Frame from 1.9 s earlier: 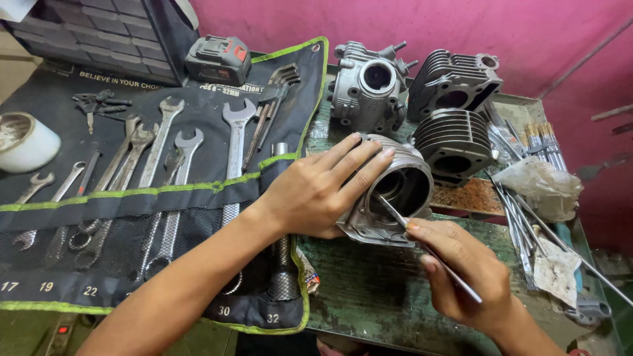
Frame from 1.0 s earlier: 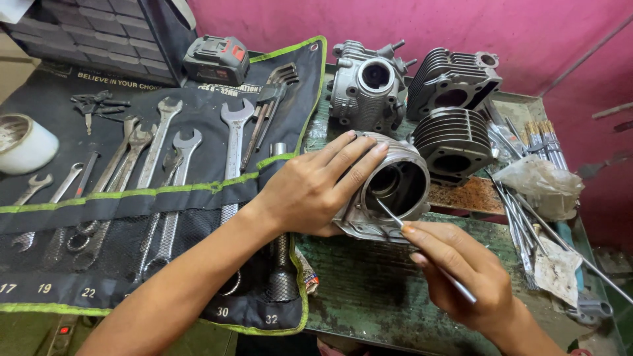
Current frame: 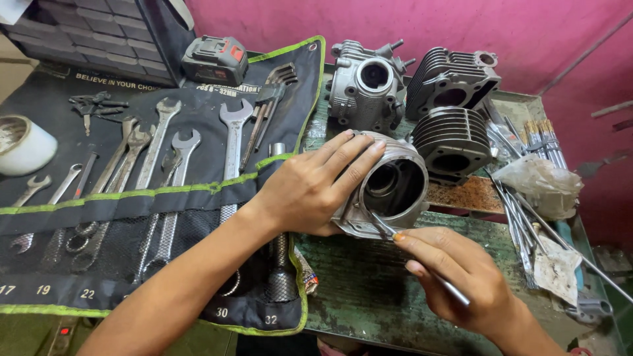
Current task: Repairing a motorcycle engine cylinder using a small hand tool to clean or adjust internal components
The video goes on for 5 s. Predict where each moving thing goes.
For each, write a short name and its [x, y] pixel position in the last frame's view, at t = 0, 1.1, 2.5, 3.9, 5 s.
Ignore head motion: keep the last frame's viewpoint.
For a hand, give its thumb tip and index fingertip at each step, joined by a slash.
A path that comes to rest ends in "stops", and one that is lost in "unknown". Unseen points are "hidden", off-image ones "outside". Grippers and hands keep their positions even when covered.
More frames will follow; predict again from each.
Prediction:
thin silver-handled brush: [419, 257] [418, 234] [423, 251] [427, 250] [420, 252]
right hand: [414, 267]/[399, 241] [417, 249]/[406, 221] [413, 256]/[401, 236] [417, 251]/[407, 232] [411, 255]/[402, 236]

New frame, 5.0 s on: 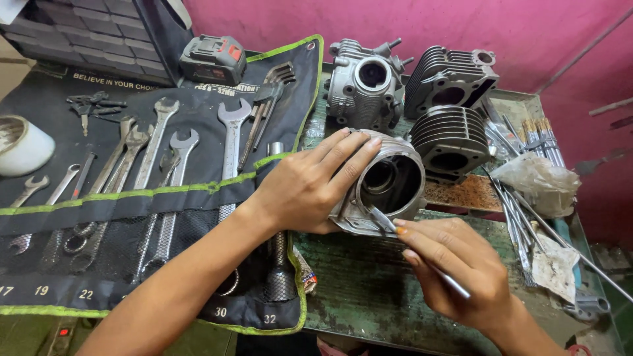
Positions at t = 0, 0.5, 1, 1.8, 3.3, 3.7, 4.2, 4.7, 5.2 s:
thin silver-handled brush: [418, 250] [429, 229] [426, 241] [416, 245] [418, 236] [414, 246] [421, 244] [428, 247] [426, 247]
right hand: [409, 254]/[400, 235] [426, 232]/[417, 215] [419, 246]/[409, 226] [409, 251]/[399, 230] [415, 246]/[404, 221] [407, 256]/[397, 232] [414, 253]/[403, 228] [420, 249]/[406, 230] [416, 249]/[409, 234]

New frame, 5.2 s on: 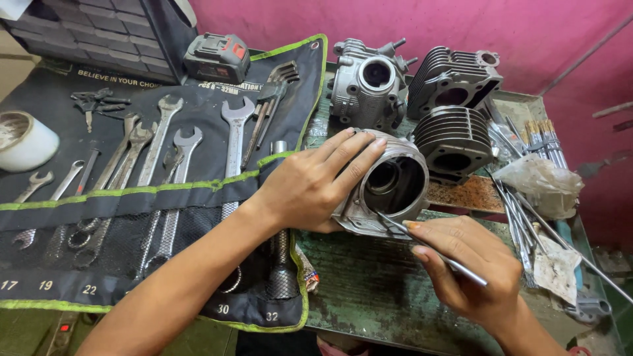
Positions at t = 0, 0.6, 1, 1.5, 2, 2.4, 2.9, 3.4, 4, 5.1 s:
right hand: [419, 248]/[412, 233] [415, 247]/[410, 235] [416, 247]/[410, 230] [430, 247]/[423, 231] [433, 243]/[423, 231] [433, 239]/[424, 234] [429, 240]/[419, 232] [425, 242]/[417, 233] [424, 245]/[414, 234] [422, 249]/[413, 235]

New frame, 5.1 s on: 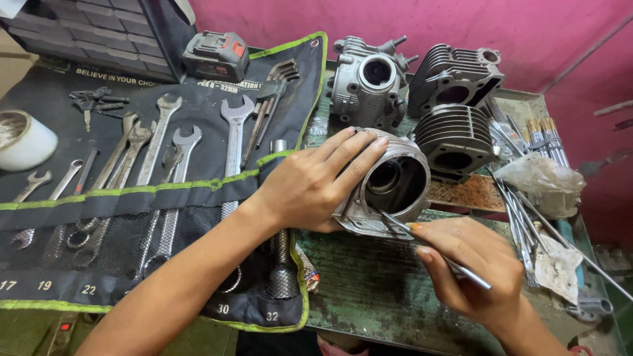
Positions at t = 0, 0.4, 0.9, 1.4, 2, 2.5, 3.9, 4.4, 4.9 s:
thin silver-handled brush: [433, 248] [437, 248] [445, 244] [457, 229] [437, 244] [453, 242] [457, 244] [456, 243] [445, 249]
right hand: [423, 249]/[415, 235] [425, 244]/[417, 237] [438, 234]/[430, 229] [447, 230]/[445, 212] [431, 252]/[423, 230] [442, 237]/[436, 223] [448, 236]/[439, 225] [446, 238]/[440, 221] [431, 247]/[426, 233]

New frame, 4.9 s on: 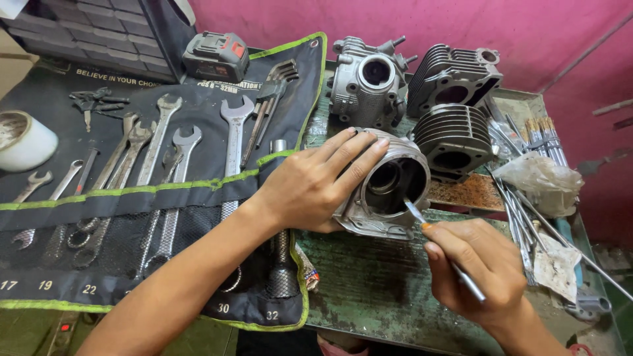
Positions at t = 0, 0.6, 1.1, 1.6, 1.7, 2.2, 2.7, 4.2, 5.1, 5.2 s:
thin silver-handled brush: [444, 248] [452, 242] [449, 246] [440, 252] [440, 252] [457, 236] [443, 252] [445, 248] [454, 234] [455, 236]
right hand: [430, 246]/[425, 232] [441, 237]/[435, 222] [438, 243]/[432, 229] [428, 254]/[421, 238] [428, 254]/[422, 236] [445, 234]/[442, 219] [430, 250]/[424, 237] [432, 246]/[427, 235] [442, 234]/[437, 218] [442, 233]/[439, 217]

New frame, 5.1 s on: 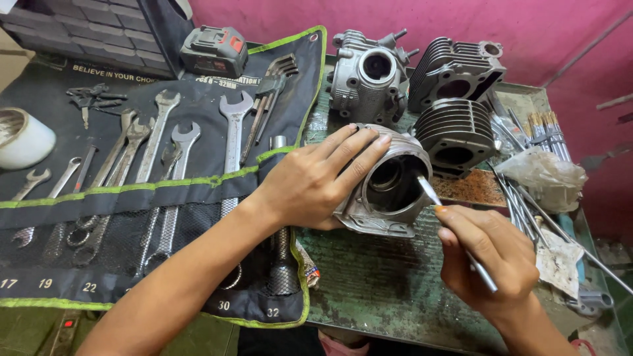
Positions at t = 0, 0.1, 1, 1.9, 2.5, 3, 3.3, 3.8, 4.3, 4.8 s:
thin silver-handled brush: [456, 231] [456, 234] [447, 246] [440, 245] [460, 234] [451, 240] [464, 229] [459, 231] [450, 243] [448, 249]
left hand: [361, 205]/[385, 141] [358, 206]/[384, 141] [361, 205]/[385, 142] [361, 207]/[384, 141] [358, 208]/[382, 140] [359, 206]/[383, 139] [359, 205]/[383, 139] [359, 205]/[383, 139] [360, 203]/[385, 141] [354, 204]/[391, 152]
right hand: [443, 232]/[439, 215] [444, 231]/[441, 213] [436, 242]/[428, 233] [430, 247]/[422, 233] [450, 230]/[445, 215] [441, 236]/[432, 223] [453, 227]/[451, 209] [449, 231]/[444, 210] [435, 239]/[433, 224] [426, 244]/[429, 232]

